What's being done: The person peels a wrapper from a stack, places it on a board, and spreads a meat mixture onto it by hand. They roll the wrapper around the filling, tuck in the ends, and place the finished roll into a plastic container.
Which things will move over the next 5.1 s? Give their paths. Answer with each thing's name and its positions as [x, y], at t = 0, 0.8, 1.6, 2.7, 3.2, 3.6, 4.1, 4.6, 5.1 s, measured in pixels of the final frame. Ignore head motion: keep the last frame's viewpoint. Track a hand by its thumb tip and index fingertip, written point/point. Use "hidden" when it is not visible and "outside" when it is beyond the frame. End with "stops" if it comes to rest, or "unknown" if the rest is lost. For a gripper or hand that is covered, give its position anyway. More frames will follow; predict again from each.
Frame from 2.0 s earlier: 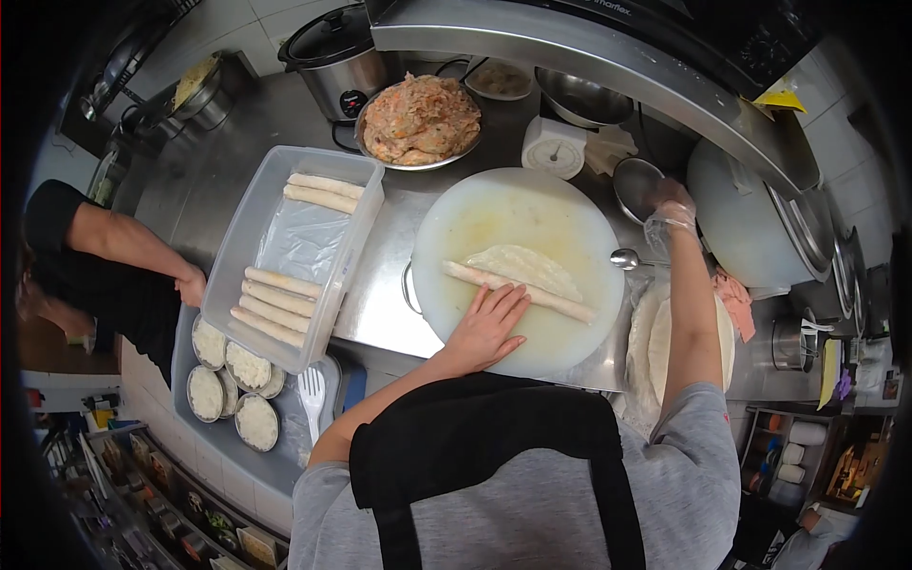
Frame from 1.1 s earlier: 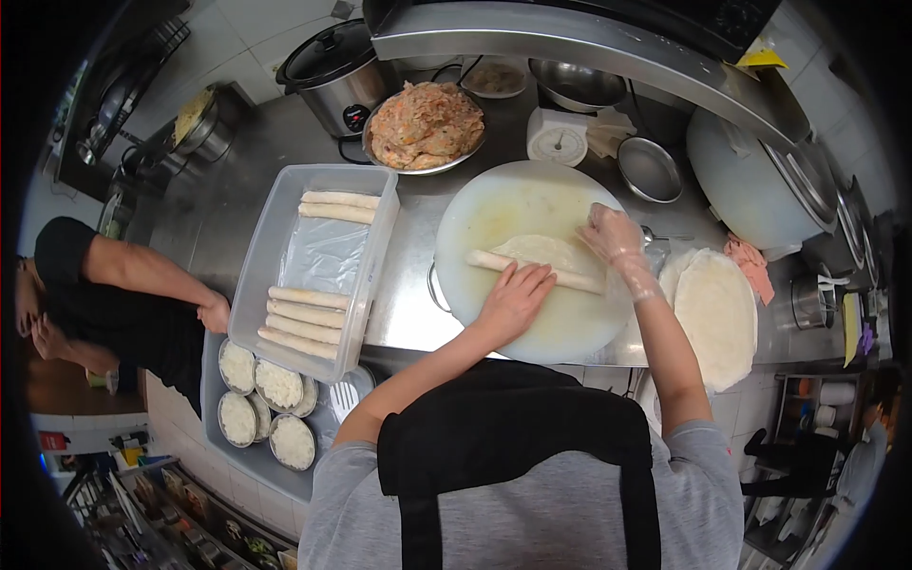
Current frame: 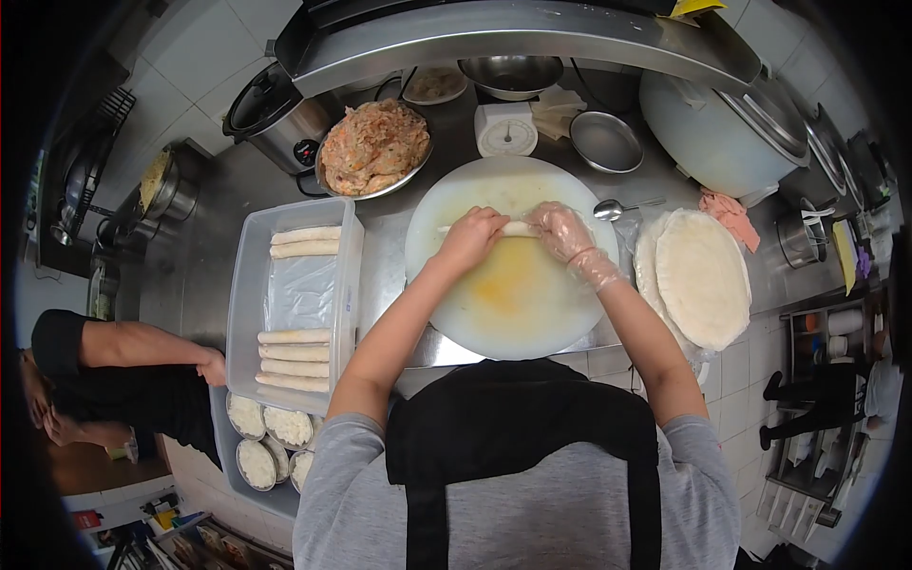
filled spring roll: [513, 228] [520, 236] [553, 266] [550, 219] [540, 236] [547, 256] [546, 257] [552, 261] [541, 263]
left hand: [498, 234]/[505, 223] [557, 252]/[549, 207] [589, 239]/[591, 225] [583, 218]/[567, 160] [587, 228]/[572, 232] [589, 245]/[594, 241] [595, 251]/[588, 252] [598, 258]/[601, 252] [581, 243]/[590, 239]
right hand: [537, 230]/[529, 221] [618, 245]/[621, 229] [560, 263]/[558, 228] [560, 253]/[561, 220] [585, 259]/[582, 219] [552, 254]/[556, 217] [568, 259]/[563, 225] [576, 281]/[564, 232] [560, 265]/[558, 223]

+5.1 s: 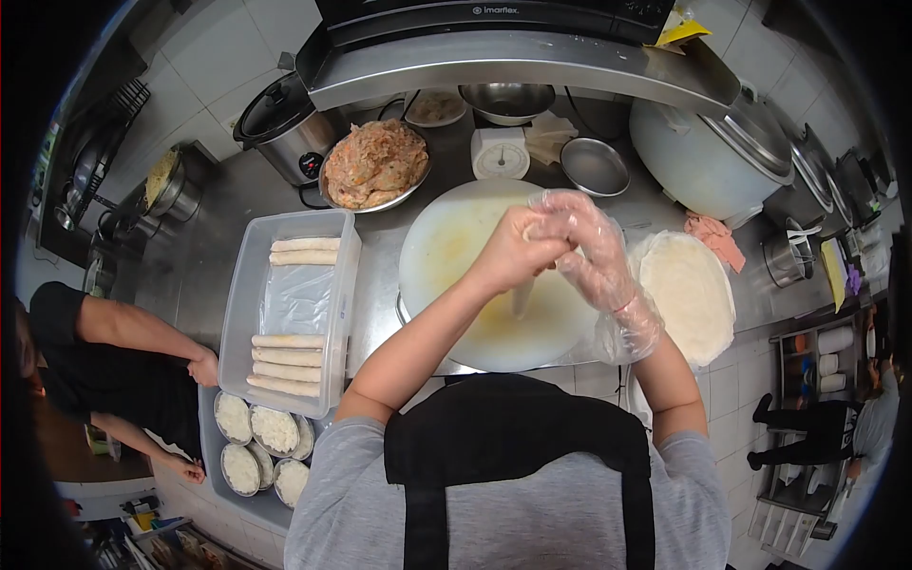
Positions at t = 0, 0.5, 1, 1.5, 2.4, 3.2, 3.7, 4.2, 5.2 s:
filled spring roll: [526, 271] [471, 252] [468, 289] [481, 259] [493, 273] [486, 258] [510, 260] [502, 276] [444, 296]
left hand: [563, 254]/[572, 250] [354, 203]/[421, 178] [505, 268]/[505, 259] [511, 242]/[512, 235] [538, 257]/[534, 259] [532, 246]/[523, 243] [541, 248]/[548, 241] [548, 254]/[550, 250] [240, 278]/[271, 229]
right hand: [542, 270]/[541, 234] [537, 291]/[516, 276] [481, 251]/[458, 233] [500, 287]/[495, 250] [513, 266]/[508, 235] [524, 264]/[518, 250] [515, 256]/[512, 225] [516, 286]/[517, 239] [440, 290]/[419, 261]

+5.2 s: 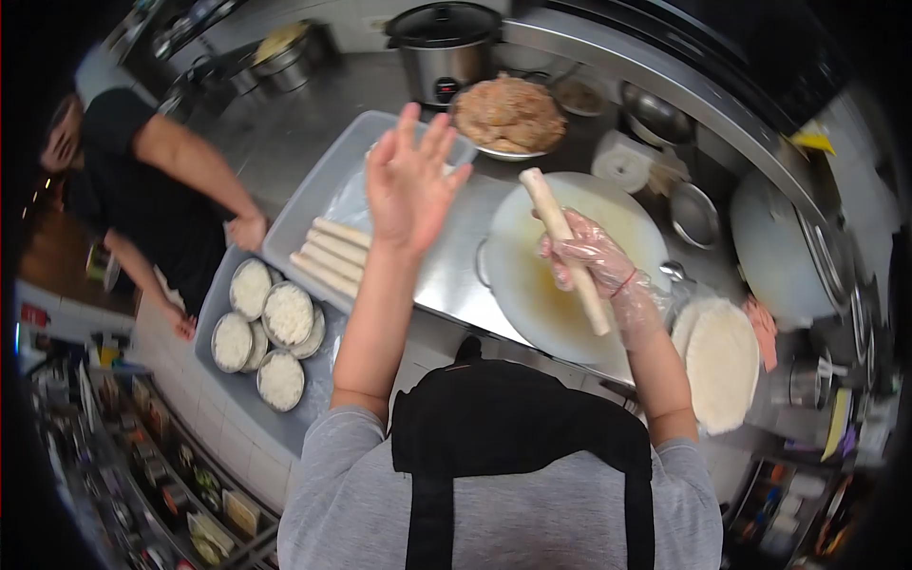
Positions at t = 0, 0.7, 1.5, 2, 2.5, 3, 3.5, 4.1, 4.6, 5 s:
filled spring roll: [566, 251] [369, 230] [383, 229] stops
thin round pastry wrapper: hidden hidden hidden [726, 360] [731, 361] [779, 381] [738, 360] [721, 363] stops
left hand: [381, 137]/[427, 112] [192, 334]/[194, 300] [366, 178]/[374, 144] [627, 293]/[638, 283] [694, 348]/[696, 345] [710, 350]/[708, 336] [695, 347]/[699, 346] [676, 358]/[674, 349] [675, 352]/[673, 351] [684, 357]/[682, 339]
right hand: [560, 245]/[540, 214] [362, 226]/[352, 215] [651, 217]/[652, 214] [693, 399]/[709, 371] [705, 363]/[711, 359] [795, 373]/[797, 365] [785, 351]/[788, 339] [679, 375]/[686, 367] [698, 363]/[695, 364] [713, 358]/[710, 359]

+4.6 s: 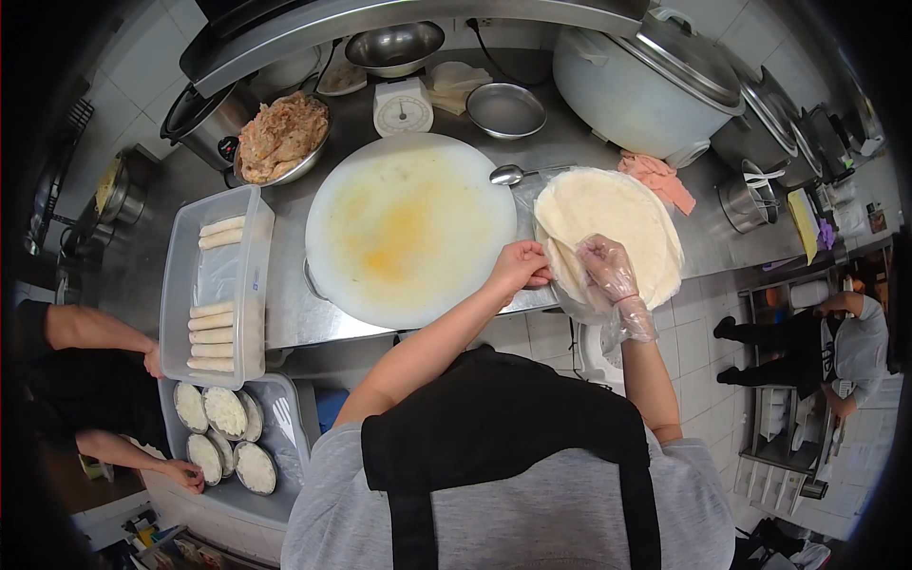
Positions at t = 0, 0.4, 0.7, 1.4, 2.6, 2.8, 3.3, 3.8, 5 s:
thin round pastry wrapper: [610, 235] [612, 235] [613, 230] [652, 221] [810, 171] [731, 186] [603, 238] [611, 232] [611, 234]
left hand: [549, 255]/[548, 254] [562, 254]/[554, 236] [562, 252]/[557, 231] [550, 232]/[547, 210] [572, 278]/[579, 246] [562, 245]/[562, 224] [531, 244]/[542, 244] [532, 235]/[539, 230] [554, 251]/[536, 211]
right hand: [580, 252]/[579, 254] [594, 238]/[592, 241] [606, 230]/[605, 234] [684, 197]/[680, 190] [834, 131]/[827, 120] [786, 140]/[775, 123] [644, 218]/[649, 201] [583, 283]/[584, 265] [593, 270]/[586, 250]

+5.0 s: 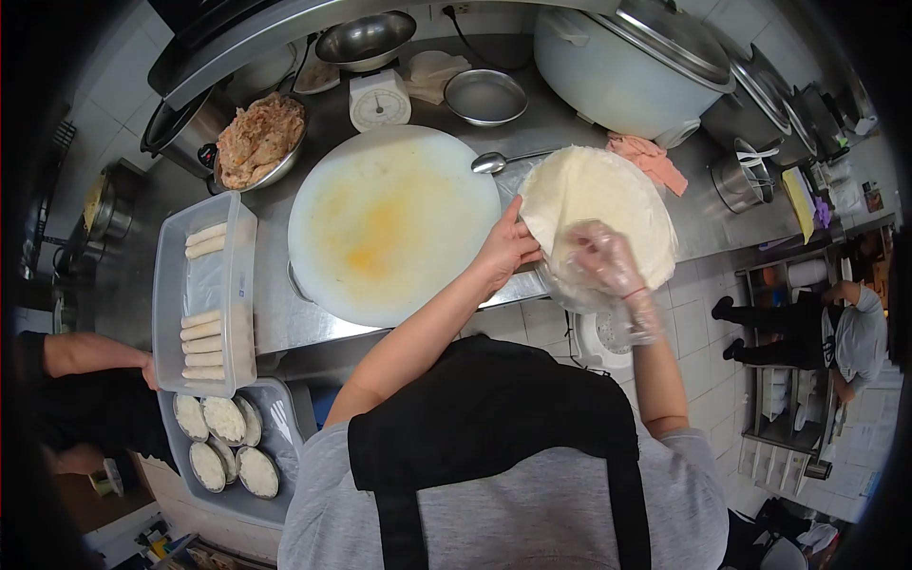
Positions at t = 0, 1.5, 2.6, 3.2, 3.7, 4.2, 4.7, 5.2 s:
thin round pastry wrapper: [598, 219] [601, 217] [598, 214] [597, 211] [650, 174] [772, 142] [625, 203] [590, 222]
left hand: [539, 240]/[520, 199] [558, 232]/[551, 194] [558, 247]/[544, 199] [553, 252]/[561, 227] [536, 248]/[545, 224] [533, 252]/[542, 221] [567, 246]/[561, 196] [510, 240]/[517, 229]
right hand: [581, 258]/[573, 237] [572, 252]/[576, 249] [587, 241]/[586, 240] [596, 231]/[590, 217] [736, 123]/[733, 113] [802, 109]/[797, 96] [675, 120]/[673, 118] [543, 249]/[543, 241]

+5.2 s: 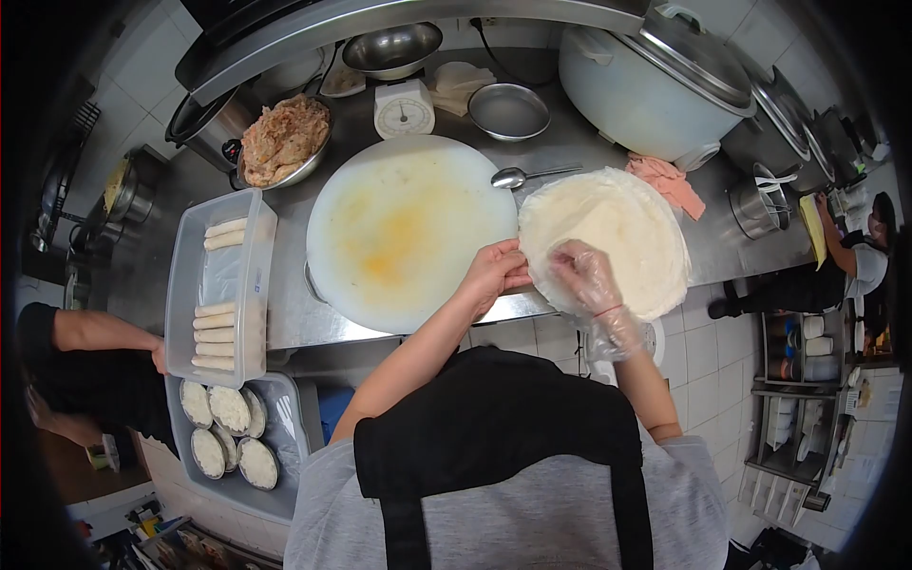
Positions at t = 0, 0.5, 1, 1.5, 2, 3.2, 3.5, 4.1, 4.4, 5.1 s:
thin round pastry wrapper: [604, 242] [608, 238] [606, 238] [599, 230] [662, 235] [383, 244] [373, 229] [402, 230] stops
left hand: [525, 256]/[532, 246] [531, 240]/[533, 241] [556, 241]/[557, 240] [557, 233]/[561, 235] [555, 237]/[565, 237] [335, 204]/[392, 188] [286, 208]/[343, 201] [342, 259]/[321, 218] [328, 267]/[301, 236] [324, 269]/[299, 241]
right hand: [556, 267]/[557, 259] [544, 259]/[555, 240] [585, 237]/[587, 233] [625, 235]/[623, 232] [760, 225]/[749, 213] [404, 187]/[392, 152] [408, 157]/[400, 149] [463, 226]/[474, 203] [472, 189]/[481, 170] [270, 134]/[256, 127]

